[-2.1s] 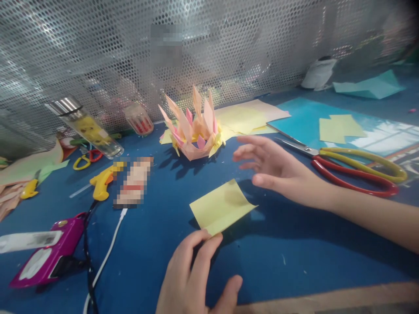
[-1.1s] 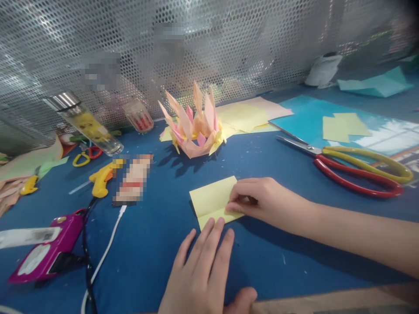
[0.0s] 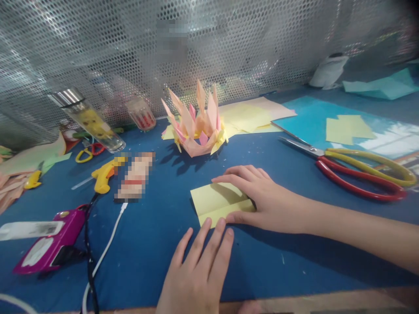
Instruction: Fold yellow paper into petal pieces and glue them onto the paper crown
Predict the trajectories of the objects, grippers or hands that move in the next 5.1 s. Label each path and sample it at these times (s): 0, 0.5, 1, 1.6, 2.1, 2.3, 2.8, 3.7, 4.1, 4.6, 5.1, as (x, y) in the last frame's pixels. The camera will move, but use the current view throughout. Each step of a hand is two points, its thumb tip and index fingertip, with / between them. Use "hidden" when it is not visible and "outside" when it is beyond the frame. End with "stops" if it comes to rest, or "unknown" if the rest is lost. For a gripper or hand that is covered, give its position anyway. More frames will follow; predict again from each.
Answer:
small creased yellow paper: (221, 203) (220, 201) (217, 192) (222, 209) (225, 213) (235, 222) (234, 226) (222, 209) (223, 203) (221, 202) (220, 201)
left hand: (241, 295)/(232, 233) (241, 291)/(232, 230) (250, 299)/(231, 225) (247, 301)/(221, 230) (246, 299)/(218, 225) (247, 297)/(219, 223) (244, 297)/(244, 240) (250, 299)/(227, 225) (257, 309)/(225, 220) (258, 292)/(222, 211) (254, 282)/(222, 211)
right hand: (223, 217)/(214, 184) (242, 208)/(220, 167) (244, 183)/(220, 178) (243, 194)/(228, 203) (242, 223)/(240, 222) (242, 243)/(257, 242) (246, 244)/(242, 248) (236, 218)/(234, 222) (230, 201)/(238, 209) (229, 197)/(236, 206) (228, 203)/(215, 197)

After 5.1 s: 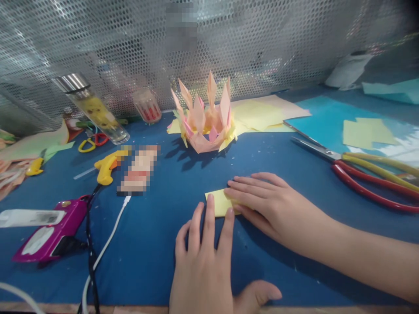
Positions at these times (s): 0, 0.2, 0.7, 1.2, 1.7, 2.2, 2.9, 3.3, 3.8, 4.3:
left hand: (265, 288)/(233, 211) (263, 285)/(234, 211) (260, 276)/(235, 212) (257, 272)/(234, 211) (258, 273)/(234, 209) (254, 270)/(231, 210) (254, 270)/(228, 211) (250, 266)/(226, 215) stops
right hand: (240, 203)/(225, 195) (242, 203)/(227, 196) (243, 201)/(227, 195) (243, 202)/(223, 198) (243, 207)/(222, 201) (241, 208)/(219, 199) (254, 212)/(234, 213) (259, 206)/(235, 216) (262, 202)/(236, 214) (262, 201)/(241, 218)

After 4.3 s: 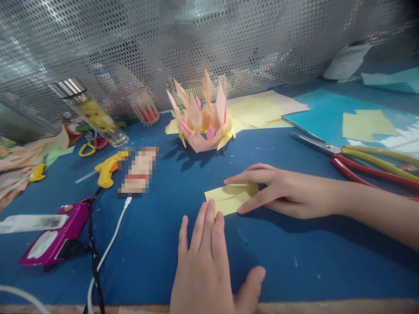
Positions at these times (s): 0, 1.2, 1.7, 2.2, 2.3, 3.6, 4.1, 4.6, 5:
small creased yellow paper: (231, 199) (231, 196) (243, 200) (252, 239) (253, 244) (246, 245) (247, 242) (244, 235) (241, 232)
left hand: (250, 261)/(225, 214) (250, 264)/(224, 217) (241, 258)/(225, 228) (242, 260)/(222, 210) (242, 258)/(229, 215) (229, 264)/(239, 226) (236, 263)/(241, 229) (243, 263)/(237, 225) (244, 263)/(241, 228)
right hand: (260, 198)/(240, 216) (251, 199)/(235, 205) (256, 209)/(230, 192) (264, 215)/(246, 217) (266, 232)/(246, 224) (277, 174)/(286, 177) (285, 179)/(290, 176) (268, 171)/(284, 175) (271, 184)/(278, 178)

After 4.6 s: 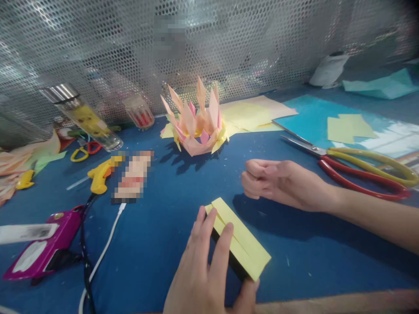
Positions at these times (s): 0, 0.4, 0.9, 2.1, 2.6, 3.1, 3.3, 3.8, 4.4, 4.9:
small creased yellow paper: (238, 237) (235, 235) (233, 231) (222, 222) (166, 240) (207, 227) (244, 261) (235, 246) (239, 249) (237, 249)
left hand: (237, 265)/(231, 227) (238, 265)/(235, 230) (235, 262)/(230, 225) (209, 256)/(221, 255) (142, 292)/(155, 283) (193, 269)/(204, 276) (215, 294)/(236, 310) (214, 272)/(227, 276) (224, 283)/(238, 270) (218, 271)/(229, 272)
right hand: (258, 174)/(273, 178) (262, 186)/(268, 180) (257, 190)/(266, 180) (245, 145)/(234, 144) (261, 203)/(247, 206) unknown

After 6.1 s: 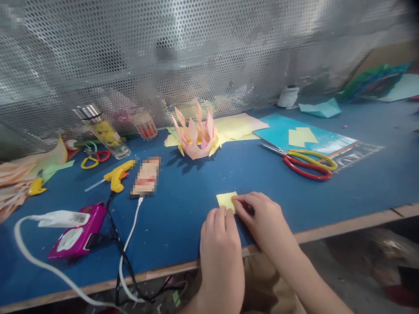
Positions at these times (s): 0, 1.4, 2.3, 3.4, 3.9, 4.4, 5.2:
small creased yellow paper: (227, 202) (229, 203) (228, 203) (234, 192) (235, 194) (233, 205) (236, 206)
left hand: (226, 222)/(232, 212) (256, 249)/(230, 208) (249, 240)/(234, 212) (226, 211)/(226, 194) (230, 214)/(230, 198) (221, 217)/(229, 217) (223, 214)/(226, 218)
right hand: (237, 201)/(233, 206) (240, 200)/(233, 190) (240, 198)/(233, 191) (249, 206)/(245, 188) (249, 202)/(244, 183) (248, 211)/(242, 215) (244, 204)/(249, 215)

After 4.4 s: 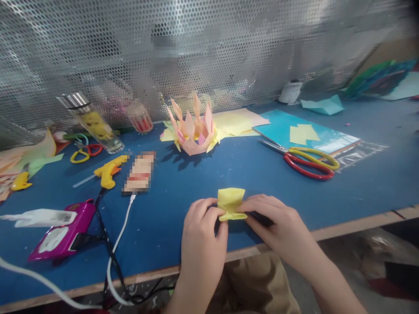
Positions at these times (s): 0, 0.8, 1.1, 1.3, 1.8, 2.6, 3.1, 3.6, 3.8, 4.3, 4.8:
left hand: (217, 218)/(226, 219) (220, 215)/(223, 219) (219, 216)/(223, 218) (218, 216)/(222, 216) (225, 218)/(233, 219) (242, 243)/(238, 221) (250, 248)/(241, 220) (251, 254)/(242, 221) (259, 254)/(244, 219) (255, 249)/(245, 220) (253, 249)/(244, 219)
right hand: (246, 212)/(240, 217) (242, 205)/(247, 216) (243, 206)/(249, 218) (241, 203)/(248, 216) (242, 204)/(248, 216) (245, 213)/(254, 226) (249, 211)/(256, 209) (250, 203)/(247, 199) (249, 201)/(246, 197) (249, 197)/(246, 197) (255, 202)/(245, 209)

